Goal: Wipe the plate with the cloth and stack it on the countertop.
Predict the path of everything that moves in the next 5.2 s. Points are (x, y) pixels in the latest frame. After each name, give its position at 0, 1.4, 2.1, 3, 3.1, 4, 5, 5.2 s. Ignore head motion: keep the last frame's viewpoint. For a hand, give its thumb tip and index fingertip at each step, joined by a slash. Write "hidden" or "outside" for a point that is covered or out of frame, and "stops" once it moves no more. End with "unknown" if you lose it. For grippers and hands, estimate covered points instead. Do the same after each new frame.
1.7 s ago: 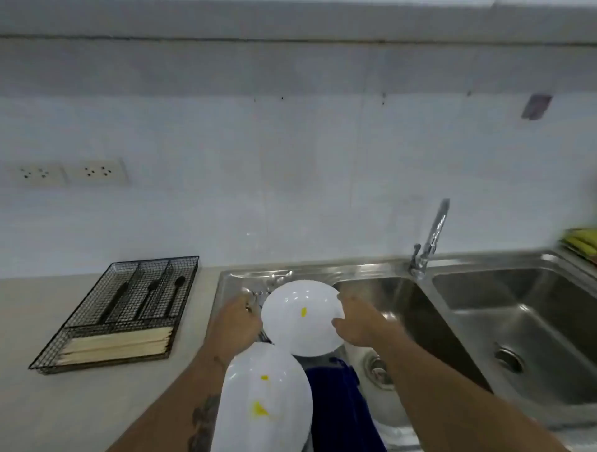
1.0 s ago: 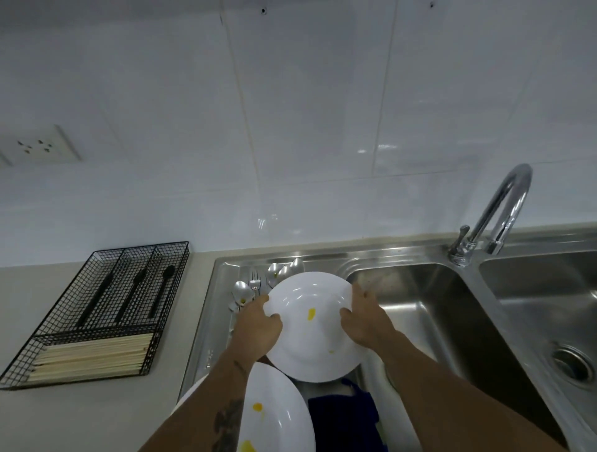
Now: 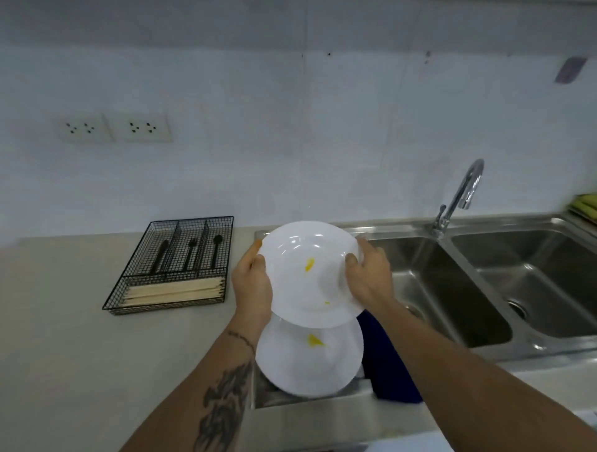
white round plate: (311, 274) (301, 304) (317, 289) (319, 263) (318, 266) (304, 262) (311, 256) (319, 257)
dark blue cloth: (387, 362) (391, 346) (329, 275) (295, 263) (304, 251) (338, 239) (347, 249) (317, 261)
left hand: (261, 260)/(261, 242) (250, 297)/(249, 273) (265, 273)/(266, 250) (258, 241)/(262, 220) (257, 243)/(263, 220) (251, 242)/(253, 218) (270, 219)/(278, 197) (272, 219)/(280, 200)
right hand: (349, 255)/(351, 244) (382, 345)/(385, 319) (320, 298)/(317, 260) (280, 272)/(279, 234) (286, 258)/(292, 221) (321, 251)/(329, 216) (338, 264)/(345, 224) (309, 272)/(306, 233)

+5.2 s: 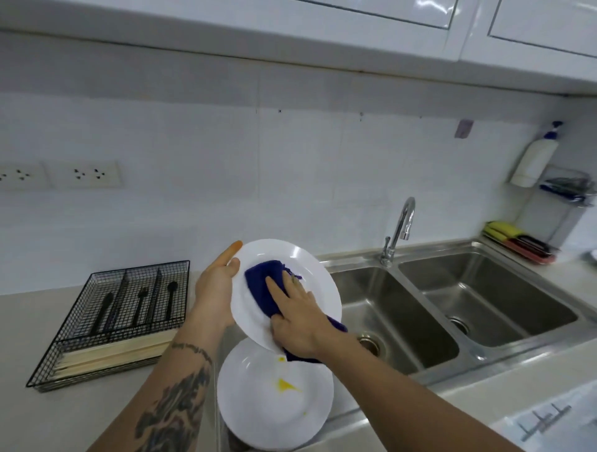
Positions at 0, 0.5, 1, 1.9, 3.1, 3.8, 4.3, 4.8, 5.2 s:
white round plate: (285, 296) (281, 302) (281, 323) (273, 319) (248, 300) (253, 306) (278, 327) (275, 323) (257, 301)
dark blue cloth: (282, 300) (314, 283) (310, 288) (303, 322) (269, 335) (309, 299) (289, 291) (284, 286) (304, 293)
left hand: (236, 262)/(243, 244) (229, 274)/(235, 257) (239, 278)/(253, 260) (224, 295)/(228, 270) (194, 288)/(193, 281) (206, 275)/(217, 253) (236, 283)/(246, 261) (218, 285)/(226, 261) (194, 296)/(197, 263)
right hand: (276, 312)/(271, 274) (306, 282)/(309, 243) (307, 294)/(308, 251) (294, 322)/(293, 284) (260, 344)/(255, 308) (294, 291)/(286, 267) (280, 299)/(280, 249) (271, 299)/(264, 246) (301, 285)/(298, 240)

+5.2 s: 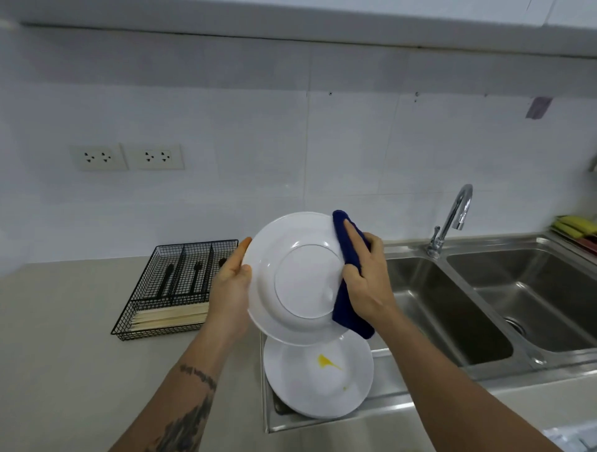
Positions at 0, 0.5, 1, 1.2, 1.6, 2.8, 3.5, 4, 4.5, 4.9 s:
white round plate: (305, 278) (313, 288) (324, 292) (311, 282) (295, 277) (313, 270) (308, 277) (309, 289) (290, 280) (281, 281)
dark blue cloth: (351, 273) (358, 266) (350, 265) (341, 268) (309, 269) (351, 261) (343, 286) (340, 278) (338, 278) (315, 296)
left hand: (248, 268)/(251, 239) (271, 244)/(287, 229) (276, 257)/(290, 238) (258, 251)/(271, 231) (242, 252)/(254, 231) (268, 241)/(278, 221) (269, 262)/(273, 239) (281, 272)/(292, 251) (269, 252)/(286, 237) (244, 264)/(243, 245)
right hand: (349, 265)/(347, 221) (356, 259)/(347, 218) (338, 263)/(332, 220) (338, 262)/(336, 219) (318, 313)/(297, 265) (349, 245)/(348, 211) (343, 270)/(352, 235) (340, 254)/(338, 225) (333, 252)/(322, 239) (318, 280)/(298, 262)

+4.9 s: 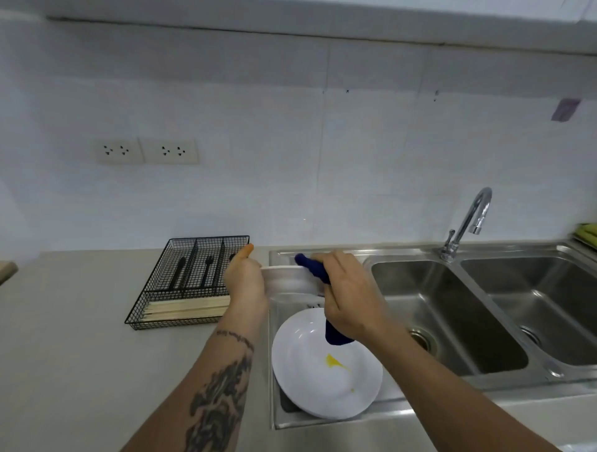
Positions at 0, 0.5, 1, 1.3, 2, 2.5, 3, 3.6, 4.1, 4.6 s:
white round plate: (294, 280) (299, 301) (297, 307) (307, 314) (255, 323) (246, 358) (191, 395) (173, 394) (159, 401) (159, 401)
dark blue cloth: (327, 296) (337, 315) (319, 319) (299, 304) (266, 324) (242, 361) (260, 361) (297, 351) (347, 342) (364, 344)
left hand: (257, 261)/(257, 241) (257, 291)/(256, 263) (246, 291)/(239, 261) (251, 292)/(243, 260) (200, 308)/(186, 280) (192, 356)/(187, 328) (112, 421)/(109, 395) (93, 423)/(88, 399) (269, 355)/(266, 334) (287, 355)/(275, 332)
right hand: (331, 281)/(312, 261) (331, 285)/(325, 280) (300, 324)/(292, 280) (274, 305)/(273, 261) (256, 340)/(244, 301) (240, 385)/(217, 349) (255, 367)/(236, 332) (293, 344)/(280, 314) (343, 334)/(334, 305) (359, 336)/(348, 310)

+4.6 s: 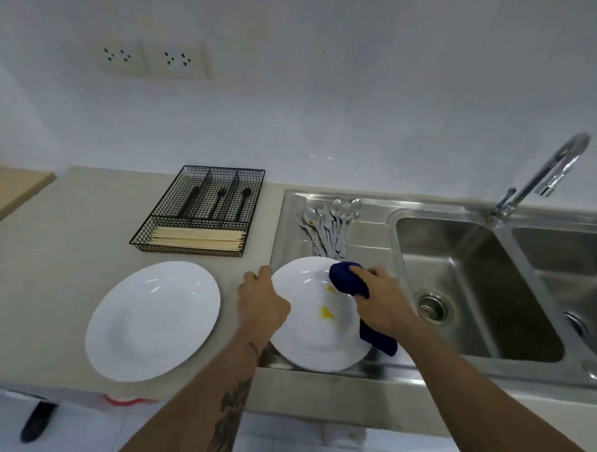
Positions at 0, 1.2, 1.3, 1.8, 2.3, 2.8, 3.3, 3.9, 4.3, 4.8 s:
white round plate: (321, 314) (327, 310) (325, 309) (300, 297) (302, 280) (296, 259) (317, 256) (327, 249) (307, 255) (321, 253)
dark blue cloth: (362, 304) (360, 294) (359, 294) (354, 308) (345, 298) (346, 254) (312, 234) (321, 224) (355, 231) (379, 238)
left hand: (276, 300)/(269, 275) (284, 295)/(273, 265) (284, 292)/(273, 262) (269, 272)/(263, 249) (270, 252)/(267, 225) (267, 232)/(260, 203) (276, 218)/(277, 198) (286, 210)/(289, 190) (278, 210)/(283, 188) (297, 205)/(297, 175)
right hand: (358, 295)/(352, 266) (357, 291)/(347, 262) (358, 291)/(348, 262) (350, 302)/(349, 272) (331, 307)/(326, 271) (321, 254)/(336, 216) (289, 233)/(298, 193) (301, 228)/(305, 185) (340, 226)/(356, 176) (365, 238)/(379, 186)

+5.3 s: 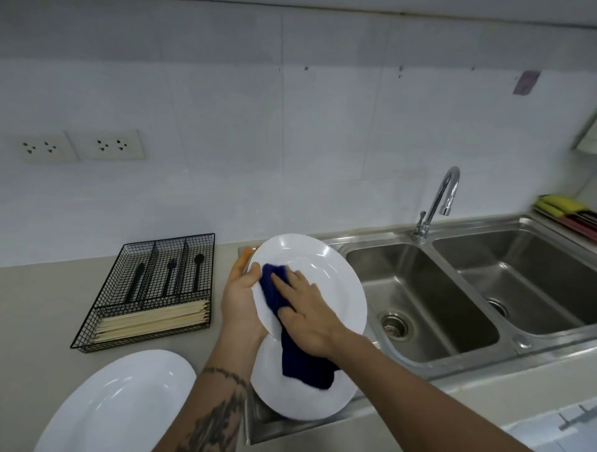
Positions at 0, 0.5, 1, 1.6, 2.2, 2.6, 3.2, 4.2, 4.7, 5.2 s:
white round plate: (308, 292) (299, 293) (314, 299) (283, 264) (287, 260) (308, 283) (299, 293) (296, 298) (295, 287) (296, 267)
dark blue cloth: (295, 326) (319, 292) (322, 265) (294, 285) (340, 263) (347, 246) (327, 261) (315, 270) (315, 264) (336, 263)
left hand: (262, 266)/(258, 249) (249, 267)/(236, 247) (277, 278)/(268, 251) (240, 253)/(217, 232) (238, 233)/(242, 206) (265, 251)/(269, 223) (259, 247)/(260, 220) (250, 246)/(250, 227) (243, 243)/(243, 226) (233, 262)/(228, 237)
right hand: (283, 303)/(275, 267) (309, 297)/(310, 262) (314, 275)/(317, 235) (301, 322)/(293, 267) (335, 271)/(313, 245) (351, 257)/(344, 215) (324, 273)/(322, 229) (296, 278)/(303, 223) (295, 267)/(308, 212) (328, 259)/(345, 213)

